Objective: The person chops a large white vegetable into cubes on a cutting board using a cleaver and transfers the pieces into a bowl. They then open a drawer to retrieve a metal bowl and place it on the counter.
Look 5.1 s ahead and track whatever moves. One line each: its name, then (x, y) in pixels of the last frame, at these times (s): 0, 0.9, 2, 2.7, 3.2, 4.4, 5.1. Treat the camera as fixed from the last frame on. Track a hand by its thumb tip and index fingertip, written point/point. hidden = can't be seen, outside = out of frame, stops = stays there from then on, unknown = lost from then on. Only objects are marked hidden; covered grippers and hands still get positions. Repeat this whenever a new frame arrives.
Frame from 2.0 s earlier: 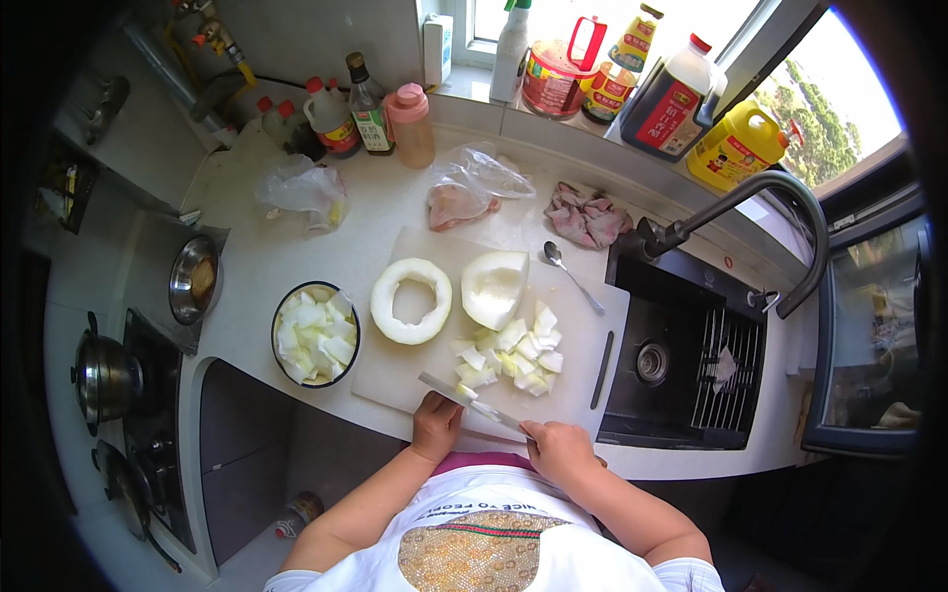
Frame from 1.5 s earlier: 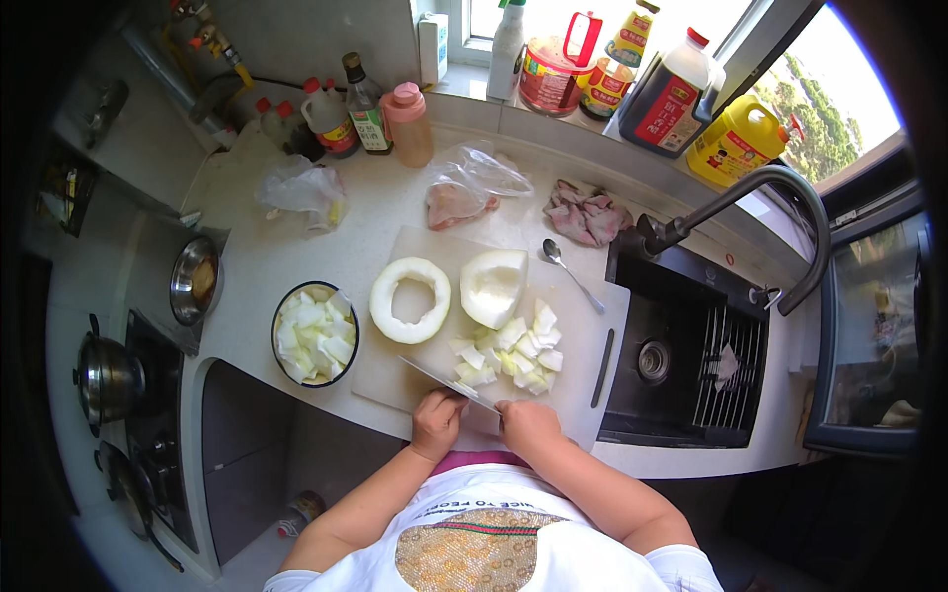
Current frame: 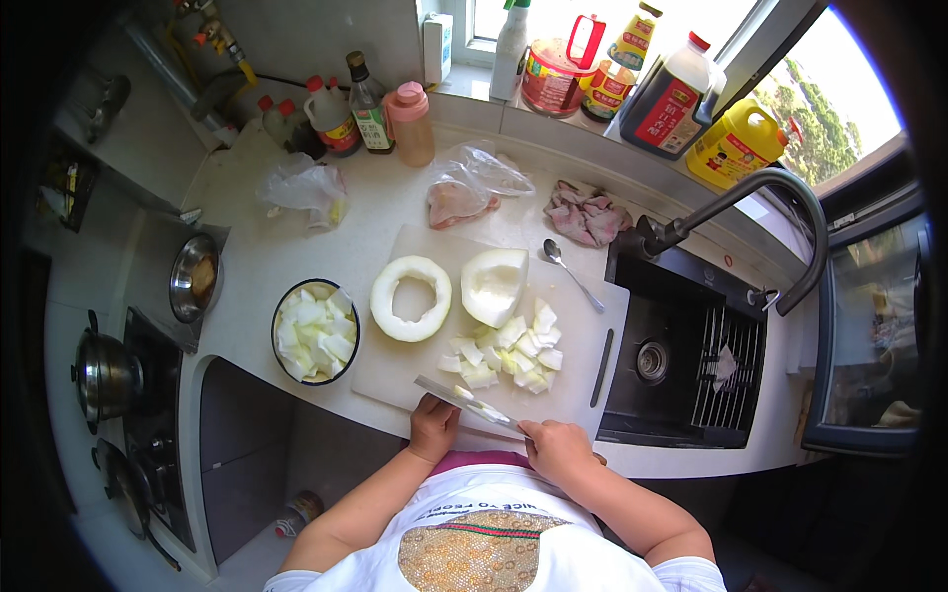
cleaver with wooden handle: (472, 406) (474, 405) (459, 399) (470, 408) (444, 390) (461, 404) (446, 390)
right hand: (530, 441)/(522, 432) (527, 440)/(520, 430) (514, 431)/(506, 422) (524, 436)/(516, 426) (489, 418)/(484, 411) (512, 436)/(504, 426) (495, 421)/(489, 414)

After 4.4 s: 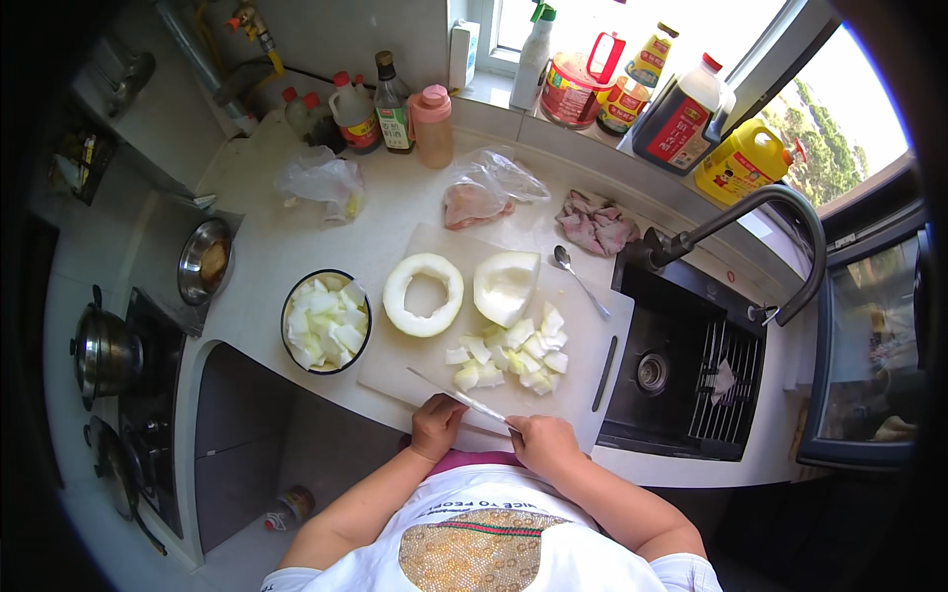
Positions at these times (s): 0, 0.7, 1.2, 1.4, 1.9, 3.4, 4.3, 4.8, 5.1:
cleaver with wooden handle: (467, 401) (452, 387) (465, 401) (446, 391) (472, 405) (526, 382) (541, 396) (531, 417) (529, 417)
bunch of white melon slices: (474, 363) (474, 363) (474, 363) (474, 363) (474, 363) (504, 373) (513, 384) (516, 381) (520, 371)
left hand: (461, 408)/(462, 405) (460, 410)/(463, 407) (462, 410)/(463, 409) (462, 410)/(463, 408) (461, 411)/(462, 409) (498, 393)/(485, 362) (516, 415)/(505, 377) (525, 374)/(498, 344) (547, 405)/(527, 361)
right hand: (516, 435)/(508, 425) (498, 420)/(493, 413) (505, 429)/(499, 424) (487, 418)/(485, 417) (515, 435)/(511, 431) (559, 396)/(563, 398) (567, 408)/(572, 414) (566, 419)/(572, 425) (557, 416)/(563, 423)

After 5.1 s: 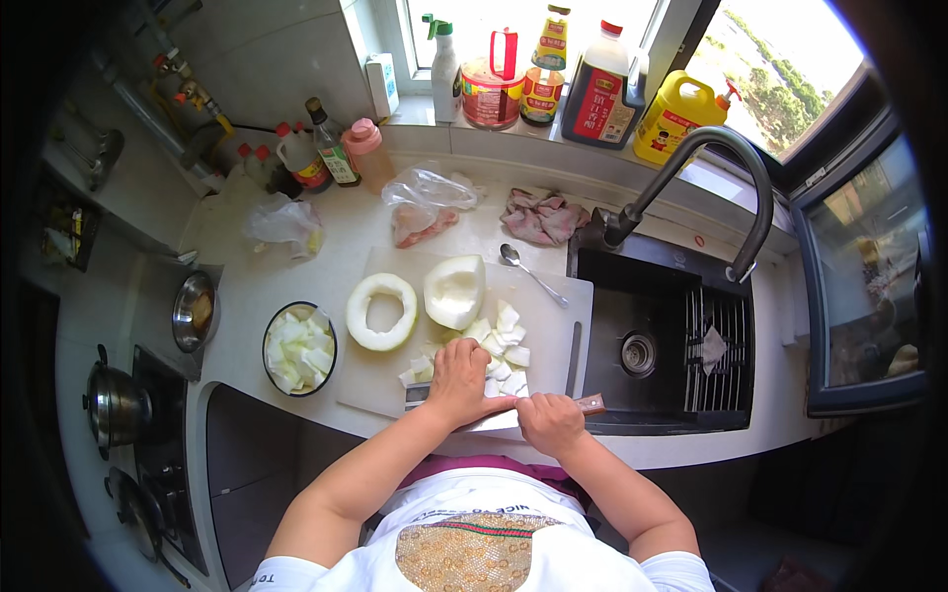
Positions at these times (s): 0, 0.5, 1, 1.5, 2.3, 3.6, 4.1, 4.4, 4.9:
cleaver with wooden handle: (496, 413) (491, 416) (486, 408) (492, 426) (538, 433) (348, 417) (360, 394) (368, 377) (356, 381)
bunch of white melon slices: (481, 370) (479, 357) (455, 363) (453, 368) (450, 374) (320, 349) (319, 335) (316, 349) (291, 340)
left hand: (513, 400)/(485, 358) (493, 370)/(469, 340) (438, 345)/(419, 333) (451, 387)/(444, 349) (449, 420)/(432, 367) (343, 362)/(318, 332) (325, 329)/(316, 314) (321, 320)/(311, 302) (333, 349)/(320, 333)
right hand: (524, 408)/(531, 415) (533, 420)/(540, 425) (533, 426)/(539, 419) (537, 461)/(534, 445) (524, 464)/(521, 475) (351, 433)/(366, 447) (378, 432)/(389, 446) (384, 421)/(395, 436) (366, 417)/(377, 431)

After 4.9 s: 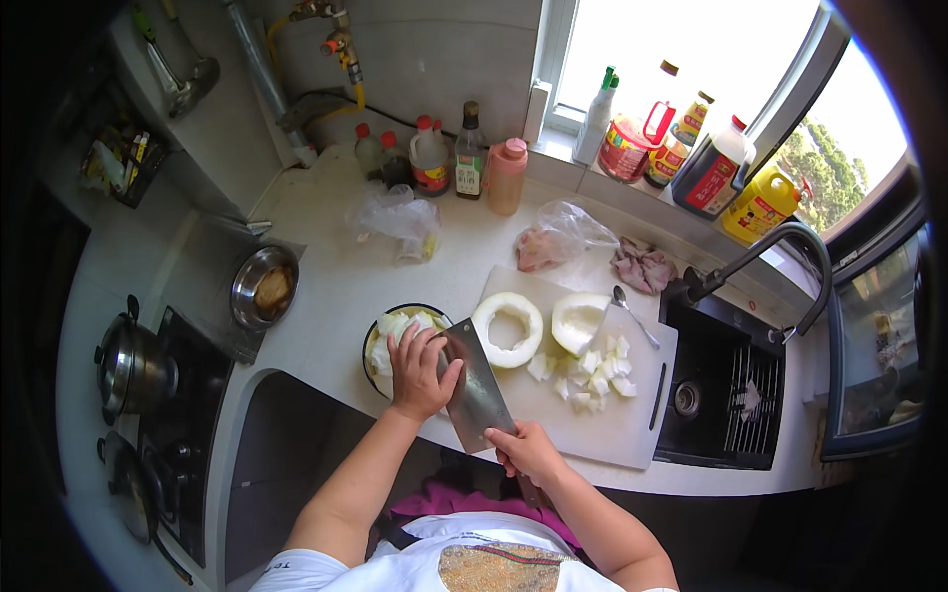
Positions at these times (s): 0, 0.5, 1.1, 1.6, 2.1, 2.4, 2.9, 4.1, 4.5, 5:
cleaver with wooden handle: (478, 395) (520, 390) (616, 386) (619, 421) (574, 453) (540, 454) (466, 419) (500, 409) (494, 416) (502, 402)
pile of white melon slices: (595, 373) (595, 373) (595, 373) (591, 380) (582, 387) (530, 381) (420, 342) (412, 336) (401, 336) (415, 340)
left hand: (453, 361)/(444, 341) (436, 354)/(434, 345) (583, 420)/(565, 363) (593, 423)/(585, 371) (599, 429)/(595, 394) (558, 418)/(542, 379) (453, 366)/(429, 339) (440, 370)/(420, 349) (453, 366)/(455, 345) (419, 357)/(405, 334)
right hand: (486, 432)/(494, 447) (535, 437)/(536, 451) (634, 427)/(639, 428) (617, 456)/(617, 466) (573, 476)/(576, 488) (545, 474)/(554, 488) (482, 443)/(495, 454) (527, 449)/(533, 457) (520, 454)/(533, 461) (528, 449)/(535, 459)

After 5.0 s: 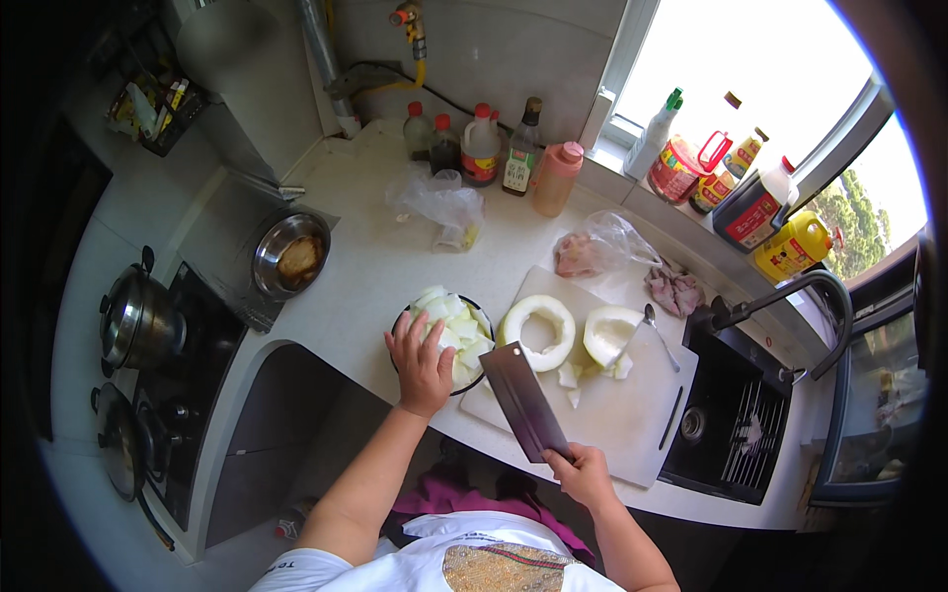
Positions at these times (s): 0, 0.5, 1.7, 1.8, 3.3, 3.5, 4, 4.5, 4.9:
cleaver with wooden handle: (526, 404) (649, 407) stops
empty steel bowl: hidden hidden hidden hidden (461, 431) (461, 431) (451, 443) (392, 470) (387, 456)
left hand: (450, 349)/(440, 324) (488, 408)/(483, 383) (412, 463)/(413, 467) (410, 458)/(411, 462) (397, 452)/(407, 451) (394, 457)/(405, 456) (396, 456)/(404, 459) (363, 487)/(358, 486) (366, 479)/(361, 478)
right hand: (545, 455)/(549, 465) (615, 459)/(633, 442) (476, 465)/(469, 464) (475, 458)/(469, 457) (420, 470)/(418, 473) (453, 466)/(457, 467) (465, 467)/(461, 474) (433, 492)/(422, 491) (424, 468)/(420, 463)

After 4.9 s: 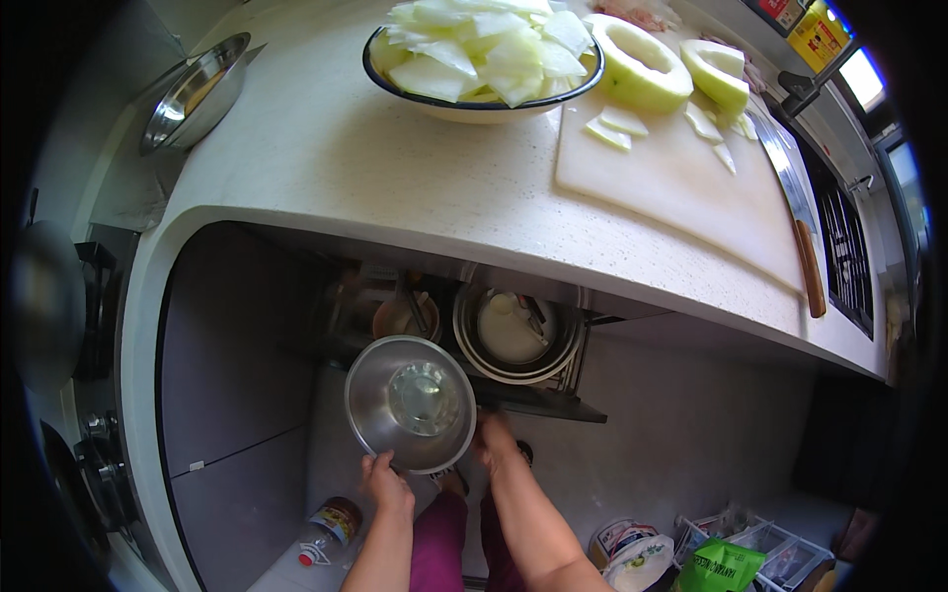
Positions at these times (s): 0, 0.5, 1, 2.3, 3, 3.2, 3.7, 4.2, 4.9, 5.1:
dark pull-out drawer: (477, 395) (465, 288) (498, 273) (498, 273) (498, 273) (498, 273) (498, 273) (470, 285) (477, 357) (503, 409)
empty steel bowl: (410, 404) (415, 367) (444, 393) outside (608, 462) (585, 410) (494, 453) (421, 392) (405, 392) (423, 405)
left hand: (389, 453)/(380, 455) (393, 420)/(385, 422) (404, 442)/(394, 451) (525, 575)/(491, 562) (406, 464)/(389, 449) (396, 446)/(381, 434) (414, 460)/(401, 467) (369, 426)/(363, 431) (344, 422)/(337, 427) (359, 428)/(352, 435)
right hand: (471, 410)/(463, 404) (493, 317)/(494, 297) (511, 396)/(505, 387) (686, 500)/(653, 476) (597, 494)/(583, 465) (585, 488)/(578, 472) (541, 480)/(536, 470) (497, 312)/(505, 300) (482, 379)/(484, 371) (476, 415)/(473, 410)

